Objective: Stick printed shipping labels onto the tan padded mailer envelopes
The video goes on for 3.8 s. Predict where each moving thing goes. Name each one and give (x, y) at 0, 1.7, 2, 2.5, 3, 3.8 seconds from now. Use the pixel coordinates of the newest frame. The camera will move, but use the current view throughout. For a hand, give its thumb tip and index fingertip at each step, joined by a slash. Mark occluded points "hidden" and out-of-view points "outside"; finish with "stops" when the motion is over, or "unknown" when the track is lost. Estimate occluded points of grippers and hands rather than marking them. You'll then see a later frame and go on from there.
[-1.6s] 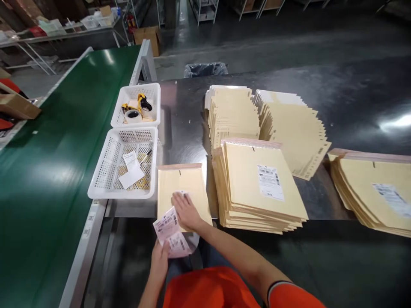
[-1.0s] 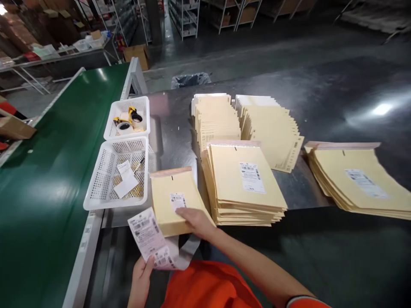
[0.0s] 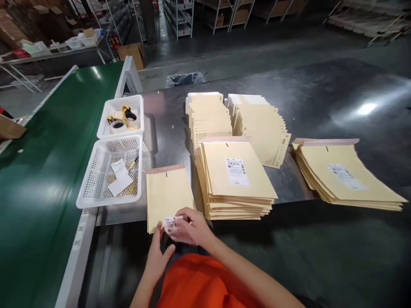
strip of printed shipping labels: (173, 228) (166, 229) (172, 221) (167, 231) (172, 234) (151, 210)
tan padded mailer envelope: (170, 197) hidden (239, 169) stops
left hand: (173, 242)/(166, 223) (165, 235)/(166, 232) (169, 235)/(172, 233) (169, 238)/(166, 223) (173, 247)/(175, 250) (178, 211)/(176, 206)

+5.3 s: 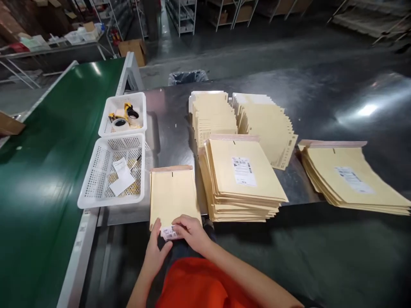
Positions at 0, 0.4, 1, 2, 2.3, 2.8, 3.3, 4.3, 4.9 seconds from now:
strip of printed shipping labels: (170, 233) (173, 223) (159, 219) (167, 221) (186, 231) (170, 221) (173, 242) (161, 211) (152, 222)
tan padded mailer envelope: (174, 197) (174, 197) (174, 197) (249, 166) stops
tan padded mailer envelope: hidden hidden hidden (175, 195) (175, 195) (175, 195) (175, 195) (172, 191) (197, 171)
right hand: (174, 226)/(172, 227) (175, 198)/(174, 201) (169, 205)/(169, 192) (252, 189)/(244, 182) (219, 203)/(217, 195) (175, 212)/(174, 215) (173, 192)/(173, 187) (170, 211)/(169, 193) (229, 194)/(221, 185)

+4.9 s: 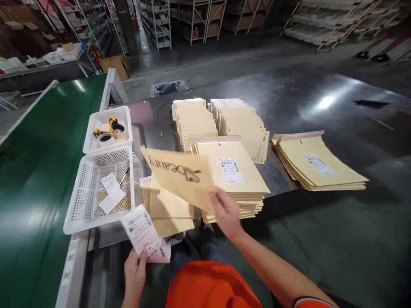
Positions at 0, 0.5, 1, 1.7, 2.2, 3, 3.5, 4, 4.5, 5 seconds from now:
strip of printed shipping labels: (145, 235) (172, 229) (154, 223) (169, 240) (169, 235) (154, 226) (154, 235) (165, 233) (185, 241) (164, 233)
tan padded mailer envelope: (180, 177) (229, 166) (225, 168) (225, 168) (225, 168) (225, 168) (225, 168) (225, 168) hidden hidden
tan padded mailer envelope: (168, 210) (168, 210) (168, 201) (164, 200) (164, 200) (164, 200) (168, 201) (212, 146) (231, 167) (231, 167)
left hand: (146, 250)/(149, 245) (166, 237)/(169, 229) (154, 231)/(154, 225) (168, 257)/(174, 250) (166, 227)/(169, 232) (154, 234)/(158, 232) (152, 249)/(156, 244) (163, 237)/(163, 231) (180, 256)/(188, 251) (167, 234)/(167, 231)
right hand: (212, 195)/(205, 187) (238, 190)/(232, 185) (181, 208)/(186, 195) (168, 215)/(166, 207) (170, 225)/(169, 227) (162, 218)/(157, 206) (169, 238)/(161, 223) (250, 181)/(239, 171) (205, 205)/(201, 196) (168, 230)/(168, 232)

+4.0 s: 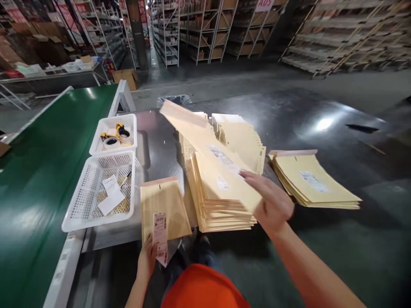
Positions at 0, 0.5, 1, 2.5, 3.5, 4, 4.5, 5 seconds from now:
strip of printed shipping labels: (161, 238) (181, 245) (160, 235) (124, 249) (169, 245) (159, 235) (165, 262) (146, 232)
tan padded mailer envelope: (211, 154) (228, 177) (228, 177) (228, 177) hidden hidden hidden hidden
tan padded mailer envelope: (164, 208) (164, 208) (164, 208) (168, 205) (225, 175) stops
left hand: (159, 241)/(159, 236) (175, 259)/(182, 256) (163, 237)/(163, 234) (128, 262)/(131, 259) (164, 263)/(170, 253) (157, 230)/(157, 237) (162, 271)/(163, 268) (148, 237)/(150, 237)
right hand: (243, 188)/(233, 178) (201, 210)/(198, 201) (165, 232)/(165, 234) (169, 228)/(161, 221) (169, 221)/(167, 215) (162, 221)/(161, 225) (161, 203)/(161, 203) (157, 218)/(158, 203)

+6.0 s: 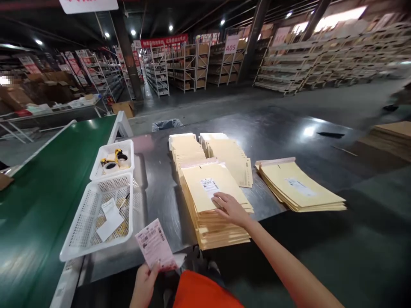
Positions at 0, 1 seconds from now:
strip of printed shipping labels: (156, 246) (157, 270)
left hand: (160, 260)/(163, 260) (152, 262)/(153, 276)
right hand: (216, 207)/(212, 199) (157, 259)/(156, 262)

